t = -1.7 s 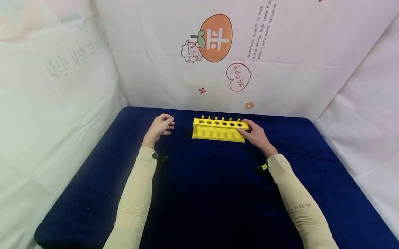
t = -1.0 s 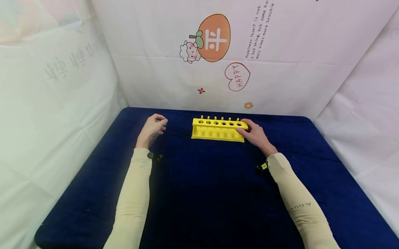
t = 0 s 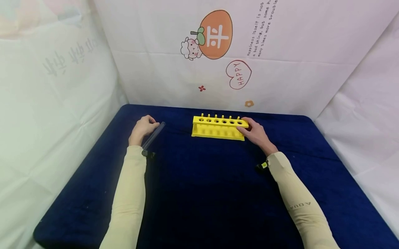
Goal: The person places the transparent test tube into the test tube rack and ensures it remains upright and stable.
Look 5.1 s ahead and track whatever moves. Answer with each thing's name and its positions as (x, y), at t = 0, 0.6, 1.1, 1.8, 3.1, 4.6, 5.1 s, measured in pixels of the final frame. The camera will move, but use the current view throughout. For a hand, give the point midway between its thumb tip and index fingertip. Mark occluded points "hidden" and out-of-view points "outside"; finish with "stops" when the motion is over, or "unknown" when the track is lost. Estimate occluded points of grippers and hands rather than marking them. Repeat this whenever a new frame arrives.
transparent test tube: (154, 136) (154, 135) (154, 135) (156, 136) (159, 132) (168, 120) (172, 115)
left hand: (160, 123) (160, 128) (159, 131) (162, 135) (165, 126) (171, 111) (176, 107)

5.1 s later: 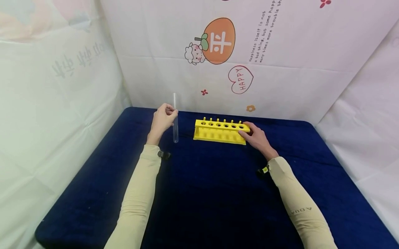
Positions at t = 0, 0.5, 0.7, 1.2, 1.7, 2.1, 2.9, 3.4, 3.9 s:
transparent test tube: (175, 118) (178, 114) (180, 112) (182, 111) (187, 105) (193, 101) (200, 99) (201, 103) (203, 105)
left hand: (179, 110) (181, 106) (183, 105) (185, 104) (191, 98) (197, 95) (204, 96) (206, 97) (207, 100)

